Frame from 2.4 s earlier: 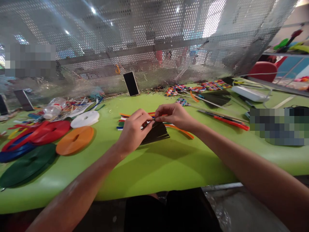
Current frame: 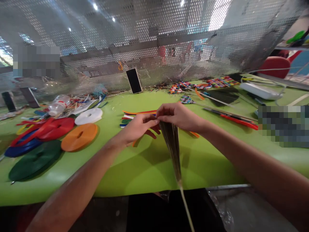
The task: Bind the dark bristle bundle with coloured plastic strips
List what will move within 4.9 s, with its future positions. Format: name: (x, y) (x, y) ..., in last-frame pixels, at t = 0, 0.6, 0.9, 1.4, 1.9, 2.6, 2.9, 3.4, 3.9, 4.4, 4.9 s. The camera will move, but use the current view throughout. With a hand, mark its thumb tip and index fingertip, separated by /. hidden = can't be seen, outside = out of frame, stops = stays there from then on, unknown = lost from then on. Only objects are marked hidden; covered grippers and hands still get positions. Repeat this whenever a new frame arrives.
dark fan-shaped bristle bundle with pale stem: (172, 147) (173, 149) (171, 149) (171, 147) (166, 145) (160, 142) (156, 140) (154, 136) (155, 142) (154, 135) (155, 126)
left hand: (161, 122)/(162, 125) (156, 124)/(156, 127) (157, 123)/(156, 126) (159, 122)/(156, 127) (159, 124)/(156, 127) (157, 121)/(157, 123) (157, 120)/(156, 114) (155, 120)/(158, 116) (155, 118)/(154, 121) (150, 112)/(148, 115) (140, 102)/(137, 105)
right hand: (158, 118)/(158, 117) (157, 123)/(156, 121) (158, 123)/(157, 121) (159, 122)/(157, 121) (158, 119)/(156, 119) (157, 118)/(157, 117) (158, 118)/(158, 116) (158, 117)/(158, 113) (157, 121)/(157, 118) (158, 117)/(160, 117) (162, 113)/(164, 113)

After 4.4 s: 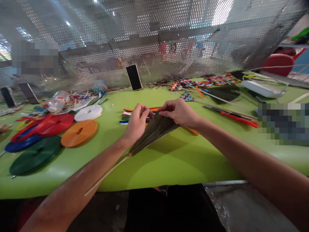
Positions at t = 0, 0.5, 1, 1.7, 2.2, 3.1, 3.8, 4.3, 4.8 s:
dark fan-shaped bristle bundle with pale stem: (154, 131) (155, 123) (167, 107) (185, 108) (163, 127) (168, 127) (169, 133) (171, 135) (173, 130)
left hand: (149, 109)/(148, 112) (140, 99)/(136, 102) (124, 86)/(118, 89) (137, 97)/(134, 96) (153, 111)/(149, 110) (162, 128)/(161, 127) (163, 126)/(161, 128) (159, 133)/(159, 133) (152, 135)/(154, 131)
right hand: (158, 114)/(159, 114) (161, 110)/(163, 110) (175, 98)/(178, 97) (189, 94)/(192, 91) (167, 112)/(164, 108) unknown

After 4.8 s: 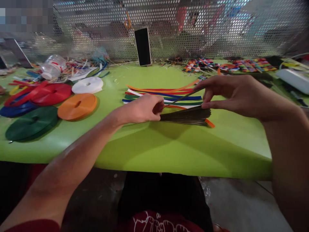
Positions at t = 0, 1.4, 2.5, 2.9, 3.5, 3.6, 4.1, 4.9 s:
dark fan-shaped bristle bundle with pale stem: (182, 116) (183, 114) (184, 115) (183, 113) (182, 112) (181, 111) (189, 107) (189, 104)
left hand: (156, 119)/(160, 115) (152, 115)/(157, 119) (153, 114)/(156, 118) (151, 111)/(154, 114) (158, 110)/(158, 113) (158, 109)/(158, 112) (167, 104)/(164, 108) (169, 91)/(167, 97)
right hand: (203, 104)/(193, 90) (206, 101)/(196, 94) (208, 99)/(197, 95) (206, 102)/(196, 96) (194, 109)/(195, 107) (193, 113)/(194, 105) (185, 107)/(181, 113) (181, 104)/(184, 105)

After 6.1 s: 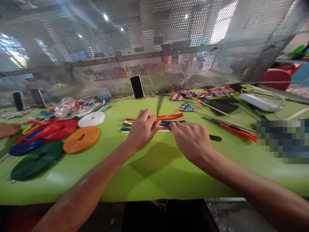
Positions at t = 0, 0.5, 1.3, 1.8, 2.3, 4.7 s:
dark fan-shaped bristle bundle with pale stem: (176, 129) (177, 129) (175, 122) (174, 118) (158, 104) (163, 118)
left hand: (161, 122)/(156, 126) (158, 121)/(154, 130) (157, 126)/(153, 134) (156, 130)/(154, 129) (159, 114)/(154, 119) (160, 129)/(159, 129)
right hand: (177, 130)/(174, 131) (179, 129)/(174, 131) (179, 123)/(172, 123) (177, 114)/(174, 115) (166, 110)/(154, 108) unknown

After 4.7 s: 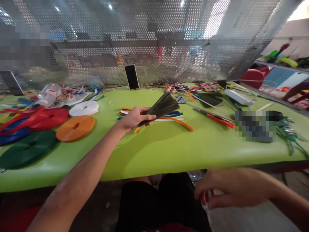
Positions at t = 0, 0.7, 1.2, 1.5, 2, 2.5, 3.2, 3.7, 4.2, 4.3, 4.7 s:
dark fan-shaped bristle bundle with pale stem: (159, 108) (151, 102) (152, 108) (152, 110) (152, 114) (151, 116) (152, 119) (155, 125) (158, 128) (158, 128) (151, 117)
left hand: (156, 118)/(155, 118) (149, 110)/(147, 113) (145, 107)/(145, 110) (146, 110)/(147, 110) (145, 115)/(147, 114) (152, 117)/(154, 117) (154, 121)/(157, 122) (155, 123)/(159, 125) (156, 126)/(160, 128) (156, 126)/(159, 127) (150, 117)/(151, 118)

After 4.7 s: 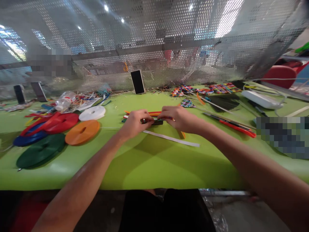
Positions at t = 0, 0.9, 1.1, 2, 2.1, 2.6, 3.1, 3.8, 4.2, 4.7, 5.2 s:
dark fan-shaped bristle bundle with pale stem: (154, 122) (148, 117) (148, 115) (156, 129) (157, 129) (155, 122) (150, 115) (150, 116) (144, 112) (147, 104) (154, 113)
left hand: (153, 122)/(154, 123) (152, 112)/(154, 114) (151, 112)/(152, 113) (157, 126)/(159, 126) (156, 125)/(159, 126) (154, 122)/(154, 124) (153, 117)/(151, 123) (151, 114)/(149, 109) (152, 115)/(150, 115) (158, 113)/(153, 112) (158, 121)/(152, 122)
right hand: (164, 119)/(158, 122) (154, 125)/(152, 128) (158, 116)/(159, 117) (159, 123)/(155, 120) (157, 123)/(155, 120) (161, 120)/(162, 124) (156, 119)/(160, 124) (157, 115)/(159, 119) (159, 112)/(156, 114) (160, 110)/(159, 113) (166, 120)/(165, 120)

